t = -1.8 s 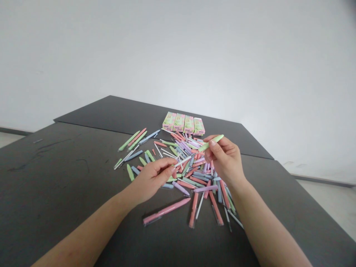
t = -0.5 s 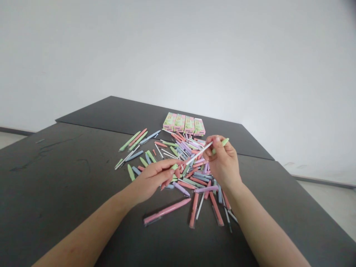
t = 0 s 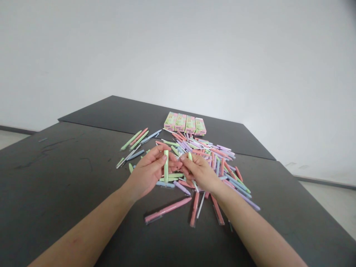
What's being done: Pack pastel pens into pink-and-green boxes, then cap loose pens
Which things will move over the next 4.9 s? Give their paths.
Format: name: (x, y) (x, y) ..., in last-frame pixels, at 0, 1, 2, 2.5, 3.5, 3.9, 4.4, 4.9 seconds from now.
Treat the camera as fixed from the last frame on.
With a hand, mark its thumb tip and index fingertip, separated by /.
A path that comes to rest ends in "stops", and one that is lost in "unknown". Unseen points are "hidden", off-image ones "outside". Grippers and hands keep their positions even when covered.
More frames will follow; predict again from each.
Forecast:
green pen lower barrel: (166, 166) (168, 163) (182, 158) (184, 155) (189, 151) (187, 152) (185, 154) (193, 166)
green pen upper barrel: (190, 158) (186, 169) (207, 154) (207, 153) (209, 150) (207, 151) stops
left hand: (171, 157)/(170, 151) (168, 153)/(166, 154) (172, 163)/(176, 163) (171, 164)/(176, 162) stops
right hand: (181, 158)/(184, 168) (173, 171)/(174, 171) (191, 149)/(188, 150) unknown

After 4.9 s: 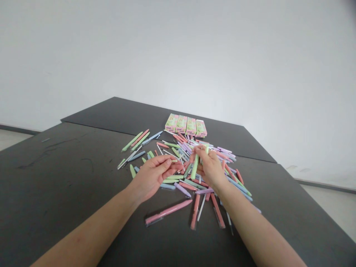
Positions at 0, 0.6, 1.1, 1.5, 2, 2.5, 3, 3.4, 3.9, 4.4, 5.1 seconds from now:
green pen lower barrel: (195, 167) (193, 185) (191, 186) (197, 179) (196, 179) (197, 178) (197, 179) (199, 181) (199, 183) (197, 187) (190, 156)
green pen upper barrel: (207, 151) (191, 162) (192, 163) (203, 158) (202, 160) (203, 160) (202, 160) (201, 159) (200, 161) (196, 165) (206, 157)
right hand: (195, 148)/(194, 153) (177, 163)/(177, 168) (177, 163)/(176, 166) (187, 155)/(185, 159) (185, 159)/(184, 161) (186, 158)/(185, 161) (186, 158)/(185, 162) (186, 160)/(185, 165) (185, 161)/(184, 167) (181, 164)/(178, 170) (198, 144)/(196, 149)

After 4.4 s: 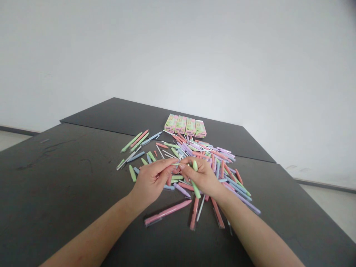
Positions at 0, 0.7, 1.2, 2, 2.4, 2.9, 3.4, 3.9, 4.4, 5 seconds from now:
green pen lower barrel: (196, 188) (189, 157) (184, 157) (179, 160) (179, 160) (180, 160) (179, 160) (176, 162) (172, 163) (178, 166)
green pen upper barrel: (195, 166) (205, 158) (203, 159) (197, 160) (197, 160) (197, 160) (196, 161) (192, 162) (203, 162) (213, 157)
white pen refill: hidden (196, 172) (194, 172) (191, 182) (192, 182) (191, 182) (190, 183) (188, 186) (194, 169) (193, 158)
left hand: (171, 167)/(179, 163) (168, 163)/(172, 160) (167, 163)/(172, 160) (163, 166)/(173, 156) (167, 163)/(171, 158) (169, 163)/(173, 158) (170, 163)/(174, 156) (176, 165)/(180, 159) (175, 164)/(178, 167) (178, 170)/(182, 171)
right hand: (180, 166)/(178, 171) (198, 146)/(195, 150) (196, 147)/(192, 152) (188, 152)/(186, 158) (188, 153)/(186, 158) (188, 153)/(186, 158) (186, 154)/(185, 159) (183, 156)/(182, 163) (194, 149)/(190, 150) (208, 143)/(199, 146)

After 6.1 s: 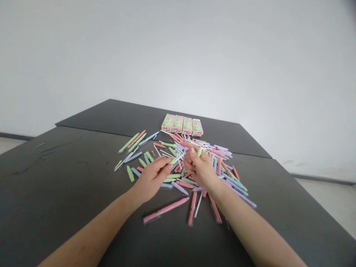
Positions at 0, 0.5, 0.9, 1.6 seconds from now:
green pen upper barrel: (199, 154) (206, 145) (203, 145) (190, 154)
right hand: (190, 148)/(183, 148) (208, 137)/(203, 145) (204, 141)/(200, 145) (190, 151)/(188, 154)

